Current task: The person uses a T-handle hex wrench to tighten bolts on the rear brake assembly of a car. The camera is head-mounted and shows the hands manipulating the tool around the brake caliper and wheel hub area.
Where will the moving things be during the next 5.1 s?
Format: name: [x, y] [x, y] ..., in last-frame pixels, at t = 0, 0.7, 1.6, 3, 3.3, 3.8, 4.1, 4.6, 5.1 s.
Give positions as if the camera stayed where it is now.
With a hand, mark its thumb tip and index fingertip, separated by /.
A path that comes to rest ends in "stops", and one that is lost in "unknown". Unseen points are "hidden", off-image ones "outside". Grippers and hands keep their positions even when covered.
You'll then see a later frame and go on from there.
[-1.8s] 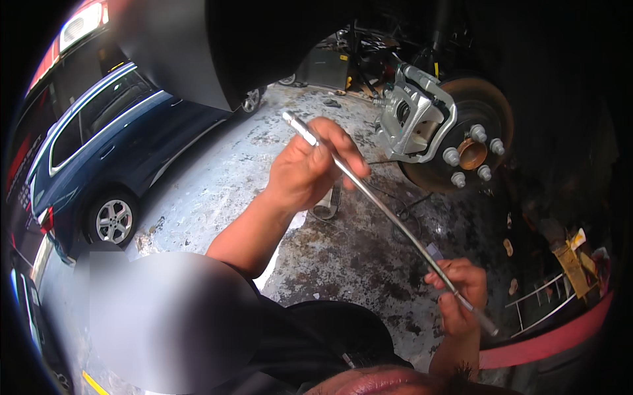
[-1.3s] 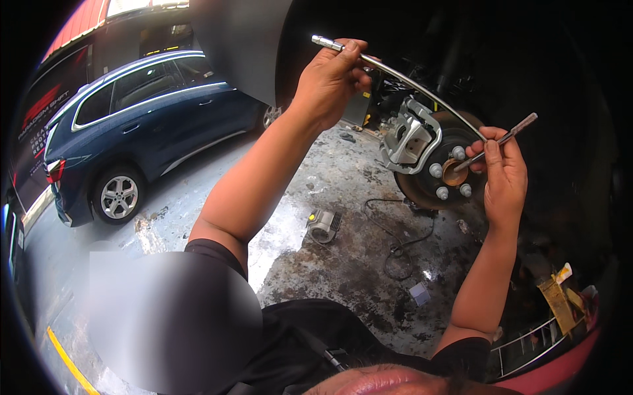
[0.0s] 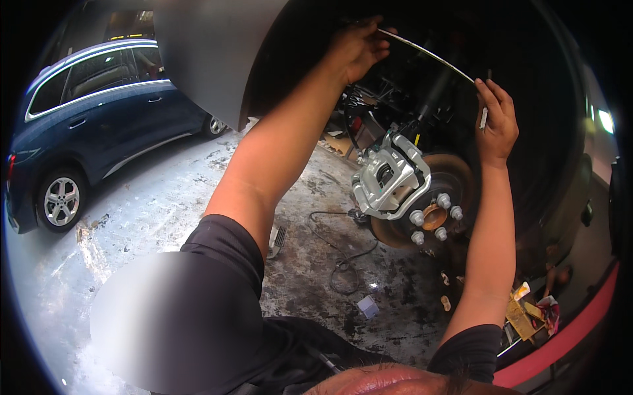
silver T-handle wrench: [427, 52] [436, 55] [434, 67] [433, 52] [429, 59] [427, 56] [427, 54] [436, 50] [424, 58]
left hand: [372, 24]/[379, 21] [403, 30]/[416, 35] [389, 28]/[402, 37] [371, 15]/[384, 22] [376, 20]/[387, 28] [373, 17]/[387, 25] [373, 17]/[387, 25] [368, 12]/[385, 20] [378, 22]/[392, 30]
right hand: [479, 93]/[478, 79] [485, 85]/[486, 68] [475, 105]/[479, 93] [477, 88]/[468, 91] [480, 99]/[486, 87] [472, 97]/[483, 82] [495, 92]/[501, 77] [496, 96]/[504, 78] [481, 92]/[489, 82]

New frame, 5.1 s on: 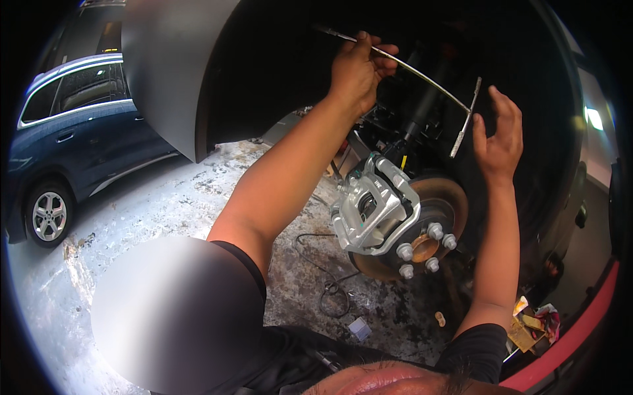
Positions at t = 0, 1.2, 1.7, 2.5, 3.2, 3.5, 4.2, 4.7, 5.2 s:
silver T-handle wrench: [411, 69] [416, 64] [413, 65] [411, 65] [415, 71] [415, 66] [414, 59] [411, 64] [410, 52]
left hand: [359, 31]/[375, 40] [351, 29]/[369, 37] [349, 24]/[366, 31] [350, 30]/[368, 36] [359, 30]/[375, 40] [358, 29]/[373, 37] [344, 23]/[364, 30] stops
right hand: [476, 104]/[484, 92] [474, 104]/[475, 103] [477, 101]/[471, 108] [468, 100]/[454, 113] [479, 116]/[483, 100] [481, 102]/[473, 110] [478, 103]/[471, 107] [474, 109]/[492, 99] [480, 90]/[479, 76]

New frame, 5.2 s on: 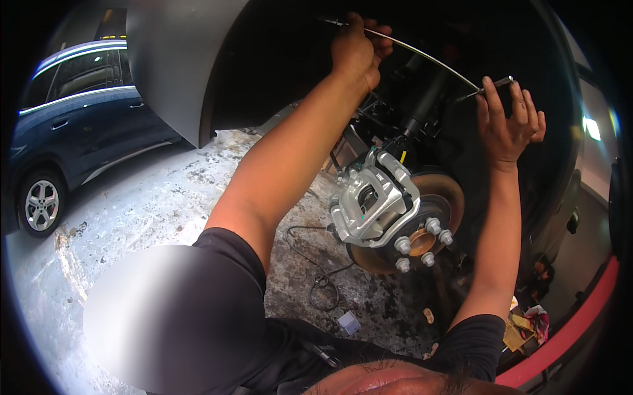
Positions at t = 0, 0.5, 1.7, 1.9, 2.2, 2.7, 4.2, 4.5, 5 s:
left hand: [351, 17]/[371, 25] [342, 13]/[365, 24] [383, 29]/[393, 41] [383, 30]/[394, 42] [373, 26]/[387, 38] [365, 24]/[381, 34] stops
right hand: [481, 93]/[482, 79] [493, 86]/[465, 92] [491, 103]/[487, 95] [477, 102]/[476, 91] [488, 102]/[491, 89] [465, 99]/[457, 108] [460, 78]/[456, 58] [472, 67]/[457, 74] [484, 63]/[463, 66]

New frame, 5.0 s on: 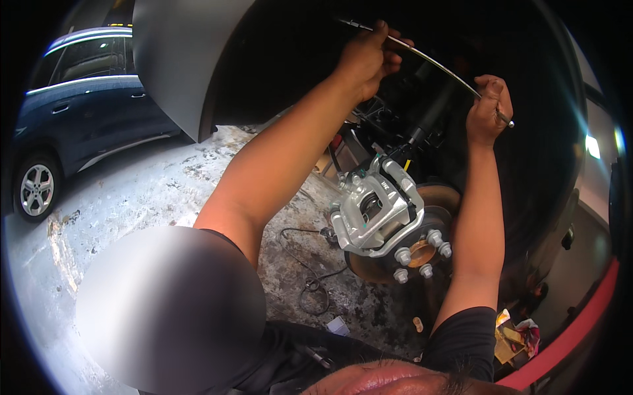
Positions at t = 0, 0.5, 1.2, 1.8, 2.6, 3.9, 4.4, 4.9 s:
silver T-handle wrench: [427, 58] [432, 65] [427, 59] [428, 64] [430, 75] [472, 83] [478, 67] [472, 43]
left hand: [381, 24]/[396, 38] [388, 32]/[404, 42] [397, 37]/[409, 47] [394, 35]/[406, 47] [387, 33]/[396, 46] [452, 38]/[450, 52] [465, 11]/[462, 24] outside/[456, 4]
right hand: [497, 79]/[475, 79] [507, 85]/[481, 90] [496, 78]/[481, 94] [496, 84]/[477, 96] [501, 125]/[480, 96] [497, 137]/[500, 118] [490, 124]/[498, 104] [483, 97]/[492, 77]

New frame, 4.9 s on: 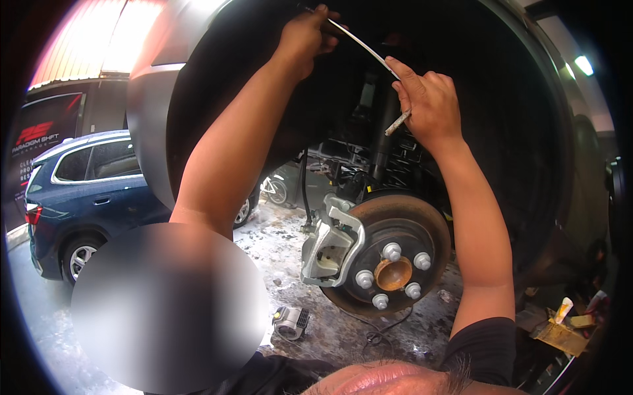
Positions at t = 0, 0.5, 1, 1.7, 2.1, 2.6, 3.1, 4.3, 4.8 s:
silver T-handle wrench: [358, 41] [361, 43] [369, 55] [358, 56] [360, 58] [362, 59] [362, 58] [359, 59] [356, 60]
left hand: [321, 7]/[334, 18] [340, 24]/[361, 28] [354, 33]/[370, 43] [343, 32]/[355, 43] [340, 28]/[353, 39] [331, 19]/[345, 30] [329, 18]/[343, 29] [314, 9]/[328, 21] [326, 23]/[343, 34]
right hand: [398, 83]/[386, 58] [394, 80]/[390, 59] [417, 98]/[417, 66] [415, 95]/[411, 93] [421, 79]/[393, 93] [407, 82]/[383, 94] [405, 97]/[414, 90] [411, 97]/[427, 77] [399, 85]/[389, 99]

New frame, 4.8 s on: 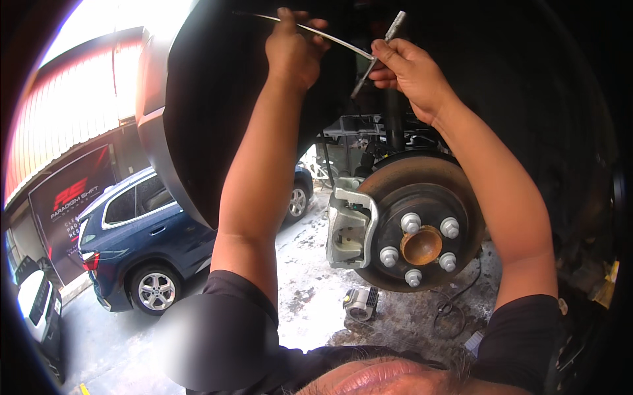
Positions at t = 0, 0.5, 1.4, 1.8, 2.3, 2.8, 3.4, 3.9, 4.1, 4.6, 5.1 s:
silver T-handle wrench: [321, 35] [317, 32] [313, 34] [308, 29] [303, 23] [305, 30] [310, 28] [317, 28] [315, 24] stops
left hand: [279, 13]/[302, 16] [284, 12]/[306, 17] [378, 76]/[370, 50] [379, 67]/[380, 66] [356, 65]/[353, 51] [284, 20]/[307, 21] [288, 16]/[304, 22] [285, 12]/[302, 18] [290, 10]/[307, 16] stops
right hand: [372, 42]/[371, 60] [357, 62]/[346, 51] [339, 29]/[335, 19] [363, 74]/[336, 52] [351, 53]/[333, 49] [331, 74]/[320, 47] [331, 51]/[327, 33] [365, 50]/[362, 12] [374, 55]/[357, 50] [365, 59]/[366, 55] [353, 81]/[371, 65]

